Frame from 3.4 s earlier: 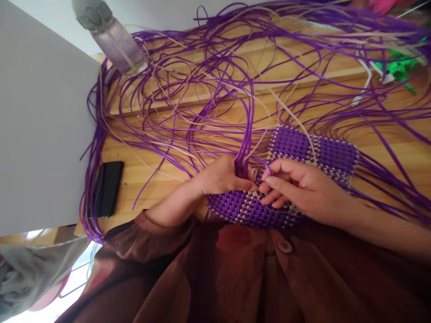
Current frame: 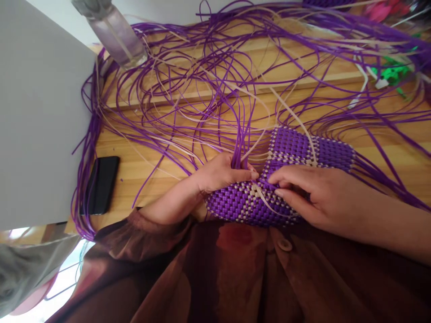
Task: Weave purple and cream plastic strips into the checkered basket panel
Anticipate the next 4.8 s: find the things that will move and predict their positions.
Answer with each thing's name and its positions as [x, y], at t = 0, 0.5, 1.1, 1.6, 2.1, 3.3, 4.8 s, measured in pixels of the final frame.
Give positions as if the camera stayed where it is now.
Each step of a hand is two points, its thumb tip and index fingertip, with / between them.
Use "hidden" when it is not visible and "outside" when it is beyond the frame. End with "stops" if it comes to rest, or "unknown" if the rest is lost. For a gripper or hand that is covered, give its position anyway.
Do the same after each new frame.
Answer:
long cream plastic strip: [299, 121] [301, 122] [300, 123] [300, 122] [306, 120] [291, 127] [301, 121]
left hand: [260, 176]/[255, 177] [261, 176]/[257, 180] [260, 185]/[254, 186] [255, 192]/[256, 187] [262, 185]/[255, 183] [248, 189]/[248, 183] [258, 186]/[251, 185]

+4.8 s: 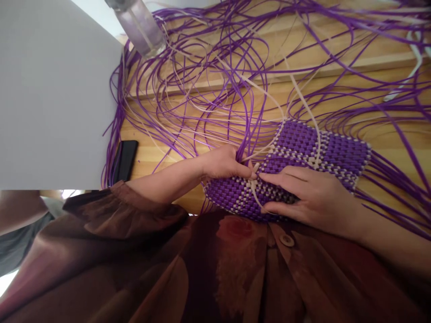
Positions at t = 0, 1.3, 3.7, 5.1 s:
right hand: [267, 205]/[263, 176] [287, 203]/[288, 209] unknown

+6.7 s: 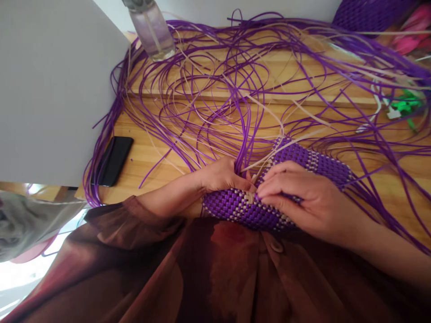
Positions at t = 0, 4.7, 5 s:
purple and cream checkered woven panel: [279, 188] [269, 194] [271, 193]
long cream plastic strip: [300, 139] [300, 139] [296, 113]
right hand: [265, 201]/[260, 203] [250, 177]/[250, 180] [256, 172]/[251, 174]

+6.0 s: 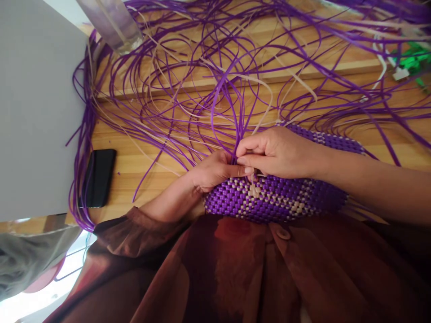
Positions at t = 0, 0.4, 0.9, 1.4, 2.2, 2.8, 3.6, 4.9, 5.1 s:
long cream plastic strip: [305, 87] [309, 89] [310, 86] [308, 89] [293, 140] [286, 143] [279, 152] [284, 119] [284, 111]
bunch of purple plastic strips: [239, 136] [234, 141] [232, 144] [235, 145] [232, 149] [233, 149] [236, 152] [237, 149] [238, 150]
left hand: [256, 173]/[252, 177] [256, 177]/[251, 174] [253, 182]/[247, 180] [258, 185]/[249, 179] [253, 190]/[245, 182] [252, 189]/[246, 186] [261, 191]/[250, 189] [259, 193]/[254, 192] [260, 186]/[252, 189]
right hand: [240, 160]/[242, 168] [260, 172]/[252, 172] [260, 178]/[258, 178] [258, 180]/[263, 182] [261, 202]/[254, 198] [271, 215]/[269, 215] [261, 214]/[268, 220] [281, 104]/[290, 110] [291, 79]/[294, 94]

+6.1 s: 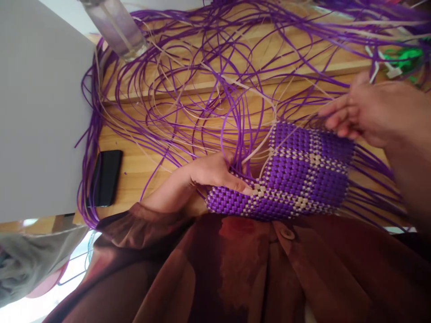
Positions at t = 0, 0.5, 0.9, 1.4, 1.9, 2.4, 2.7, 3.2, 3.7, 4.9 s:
long cream plastic strip: [306, 123] [326, 91] stops
bunch of purple plastic strips: [240, 149] [247, 141] [242, 141] stops
left hand: [254, 195]/[252, 187] [248, 181]/[243, 174] [249, 183]/[247, 176] [250, 185]/[249, 174] [250, 185]/[247, 176] [252, 184]/[245, 180] [253, 185]/[247, 179] [255, 185]/[249, 179] [256, 185]/[248, 180] [256, 181]/[241, 176]
right hand: [347, 76]/[323, 115] [256, 183]/[262, 179] [250, 176]/[253, 173] [251, 167]/[253, 171] [256, 168]/[246, 163] [265, 167]/[263, 166] [267, 166]/[261, 168] [248, 171]/[245, 174] [248, 171]/[243, 171] [254, 165]/[252, 163]

